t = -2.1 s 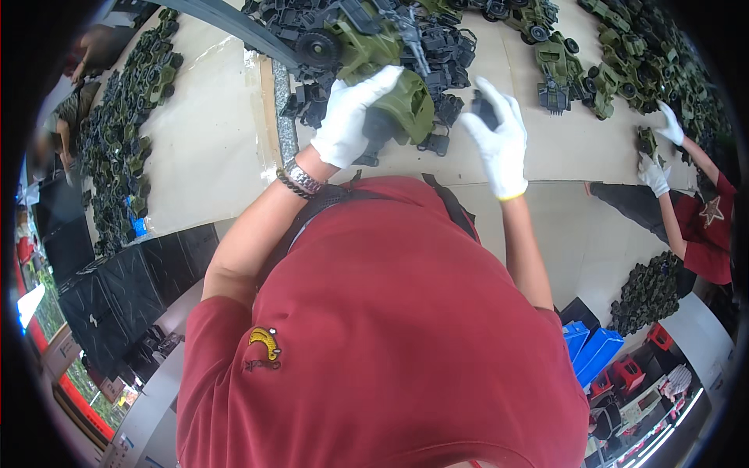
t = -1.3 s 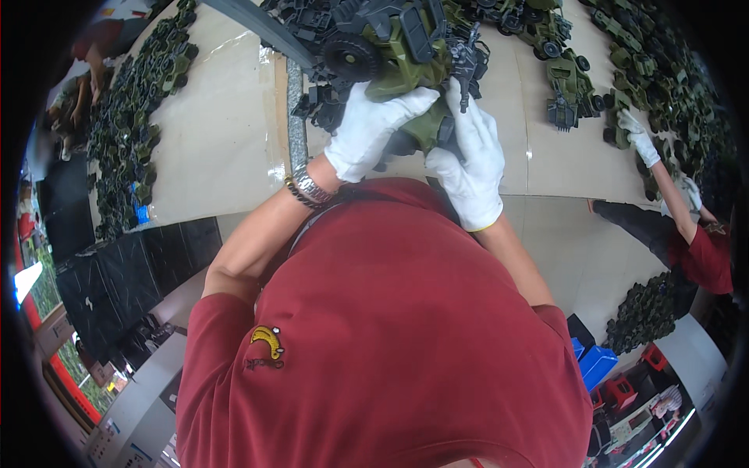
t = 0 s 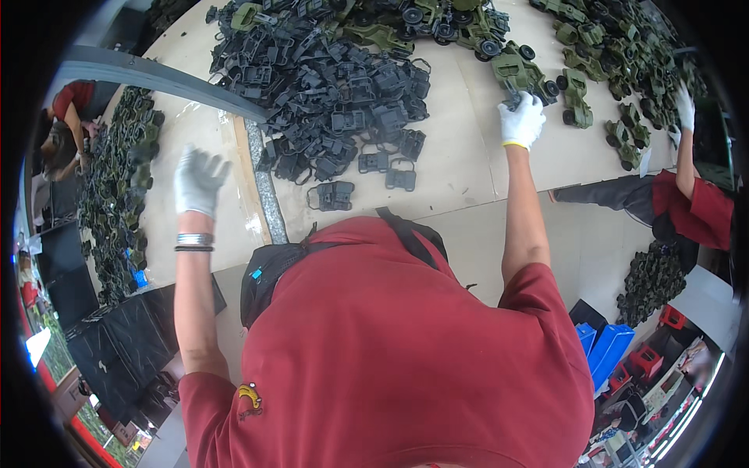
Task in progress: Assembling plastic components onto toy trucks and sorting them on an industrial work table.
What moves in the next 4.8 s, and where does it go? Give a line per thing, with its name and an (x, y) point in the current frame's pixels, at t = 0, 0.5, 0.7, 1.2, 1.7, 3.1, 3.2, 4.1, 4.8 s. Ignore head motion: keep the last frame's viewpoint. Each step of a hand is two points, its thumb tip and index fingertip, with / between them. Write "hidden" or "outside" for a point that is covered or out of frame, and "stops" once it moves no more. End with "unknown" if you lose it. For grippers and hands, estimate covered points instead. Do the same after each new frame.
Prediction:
green toy truck: (520, 77) (376, 160) (342, 178) (317, 161) (334, 146) (322, 115) (326, 113) (226, 164) (149, 180)
green toy truck: (474, 33) (474, 33) (474, 33) (474, 33) (474, 33) (474, 33) (474, 33) (474, 33) (512, 81)
dark gray plastic seat part: hidden hidden hidden (458, 136) (459, 151) (377, 170) (378, 169) hidden hidden
left hand: (187, 145)/(201, 146) (350, 109)/(418, 156) (325, 139)/(382, 151) (293, 138)/(325, 131) (316, 125)/(341, 125) (347, 142)/(339, 116) (354, 141)/(344, 115) (202, 154)/(226, 147) (328, 103)/(350, 117)
right hand: (505, 108)/(523, 97) (440, 169)/(431, 131) (434, 133)/(432, 80) (463, 140)/(465, 130) (457, 164)/(460, 137) (373, 192)/(368, 130) (373, 194)/(368, 129) (469, 75)/(499, 52) (527, 102)/(539, 86)

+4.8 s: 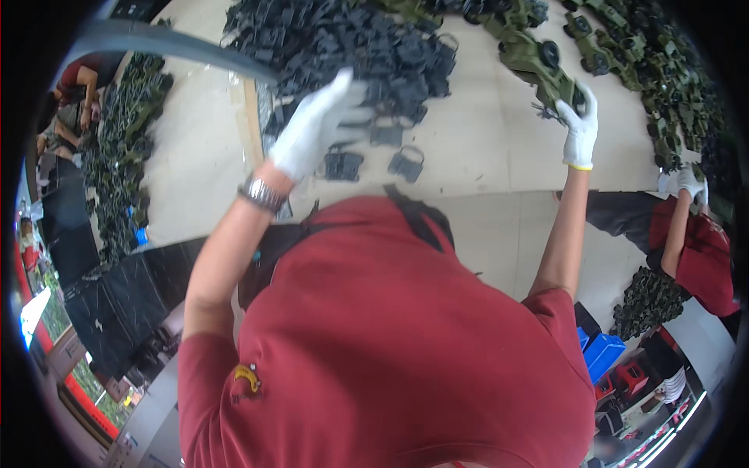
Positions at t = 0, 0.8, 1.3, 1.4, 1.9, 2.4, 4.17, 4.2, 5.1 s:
green toy truck: (545, 75) (318, 133) (324, 131) (327, 132) (337, 120) (311, 134) (152, 118) stops
green toy truck: hidden hidden hidden hidden hidden hidden outside outside (510, 2)
dark gray plastic seat part: (406, 165) (420, 162) (427, 139) (397, 153) (373, 178) hidden hidden hidden hidden
left hand: (342, 73)/(366, 90) (305, 128)/(331, 114) (326, 123)/(339, 111) (334, 127)/(339, 108) (352, 140)/(346, 109) (308, 123)/(337, 118) outside outside (437, 42)/(436, 10)
right hand: (558, 100)/(572, 84) (417, 173)/(418, 144) (414, 151)/(424, 114) (388, 169)/(390, 118) (367, 201)/(374, 134) (318, 180)/(331, 122) outside outside (504, 49)/(514, 23)

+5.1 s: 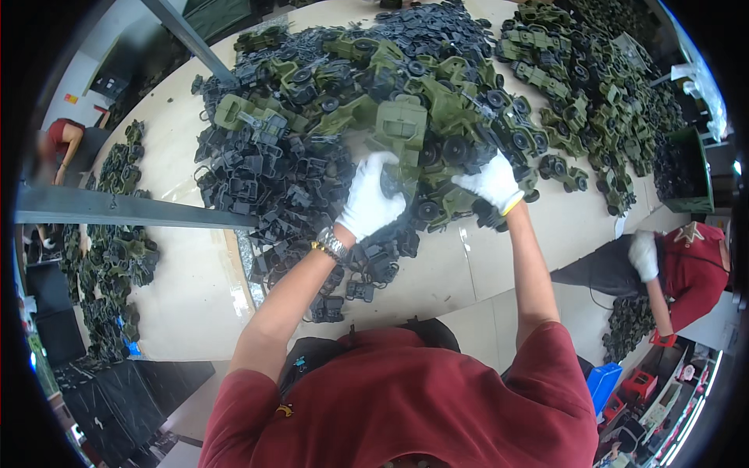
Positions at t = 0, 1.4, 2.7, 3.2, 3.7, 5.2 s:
green toy truck: (398, 143) (432, 188) stops
green toy truck: (459, 129) (473, 154) stops
red plastic stool with dark cushion: hidden hidden (371, 426) (363, 416) (349, 409) (421, 365)
left hand: (396, 193)/(392, 160) (373, 279)/(377, 243) (345, 311)/(354, 298) (348, 314)/(357, 295) (336, 317)/(346, 294) (354, 341)/(369, 313)
right hand: (456, 177)/(464, 145) (503, 260)/(516, 246) (412, 411)/(411, 411) (353, 424)/(353, 425) (333, 436)/(337, 436) (389, 351)/(394, 340)

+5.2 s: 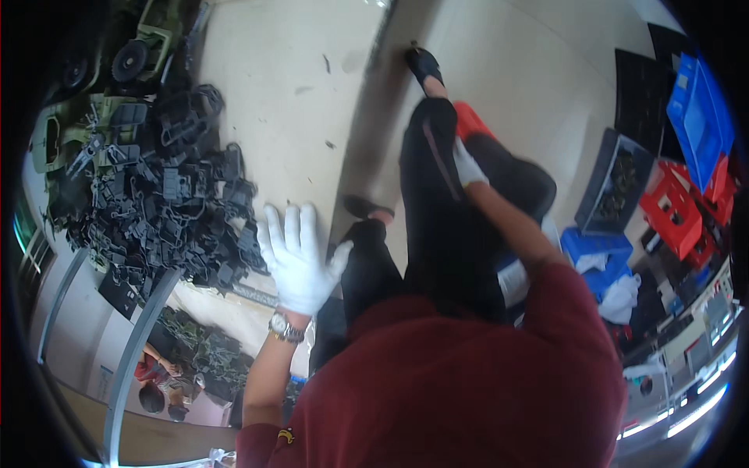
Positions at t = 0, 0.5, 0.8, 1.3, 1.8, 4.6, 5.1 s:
red plastic stool with dark cushion: (491, 164) (449, 160) (453, 166) (458, 192) (373, 200) stops
left hand: (341, 243)/(302, 205) (327, 235)/(312, 204) (322, 231)/(311, 196) (313, 225)/(302, 193) (336, 225)/(314, 201) unknown
right hand: (460, 165)/(453, 148) (509, 185)/(515, 170) (511, 177)/(519, 163) (490, 125)/(483, 138) (491, 125)/(492, 126) unknown

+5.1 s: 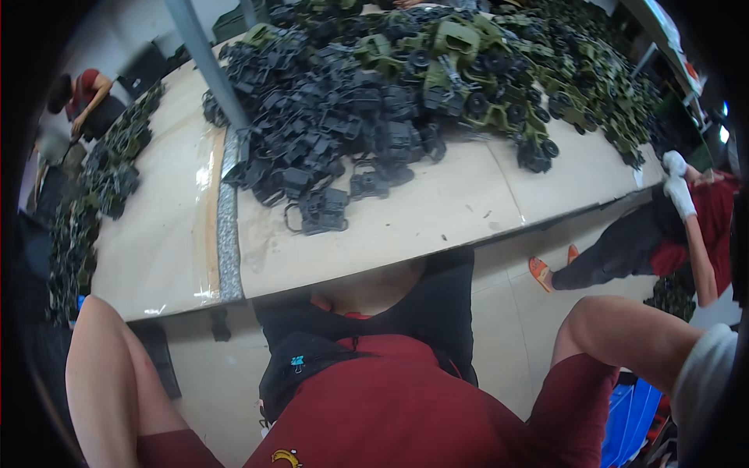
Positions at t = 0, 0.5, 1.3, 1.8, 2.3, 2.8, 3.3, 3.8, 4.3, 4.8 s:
green toy truck: (452, 61) (452, 61) (443, 59) (451, 46) (302, 180) (278, 204) (283, 209) (275, 214) (291, 213) (160, 173)
green toy truck: (496, 113) (496, 113) (496, 113) (496, 113) (496, 113) (496, 113) (496, 113) (496, 113) (496, 113) (467, 109)
dark gray plastic seat part: hidden (369, 150) (479, 154) (533, 139) (401, 192) (381, 179) (361, 225) (349, 231) (320, 213) hidden
right hand: (710, 304)/(721, 301) (379, 173)/(367, 128) (488, 153)/(493, 133) (547, 137)/(554, 119) (409, 157)/(378, 154) (368, 203)/(383, 156) (347, 252)/(355, 198) (345, 267)/(343, 209) (305, 262)/(327, 187) (468, 124)/(476, 99)

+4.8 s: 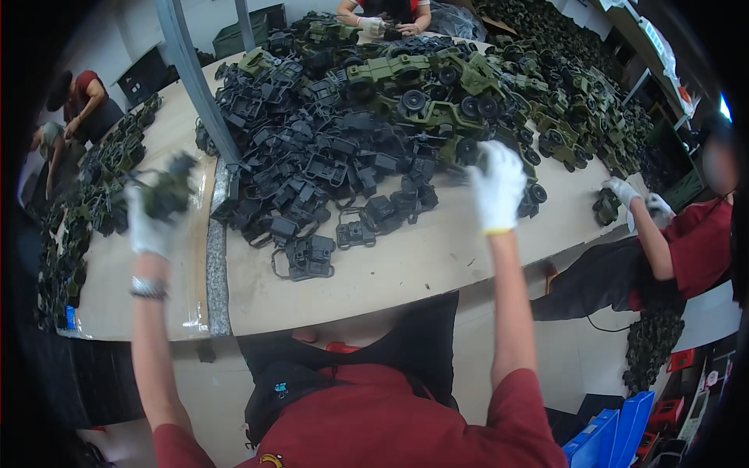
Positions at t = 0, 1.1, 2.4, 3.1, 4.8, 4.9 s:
green toy truck: (161, 194) (131, 239) stops
green toy truck: (470, 153) (348, 254) (314, 247) (334, 221) (321, 257) (321, 257)
dark gray plastic seat part: hidden hidden (460, 222) (395, 268) (378, 245) (379, 244)
left hand: (142, 185)/(162, 186) (338, 264)/(360, 228) (319, 234)/(332, 222) (352, 261)/(359, 236) (317, 237)/(354, 233) (318, 238)/(352, 232)
right hand: (470, 172)/(480, 147) (367, 233)/(362, 239) (454, 236)/(460, 203) (370, 294)/(392, 237) (362, 297)/(375, 240) (365, 296)/(374, 240)

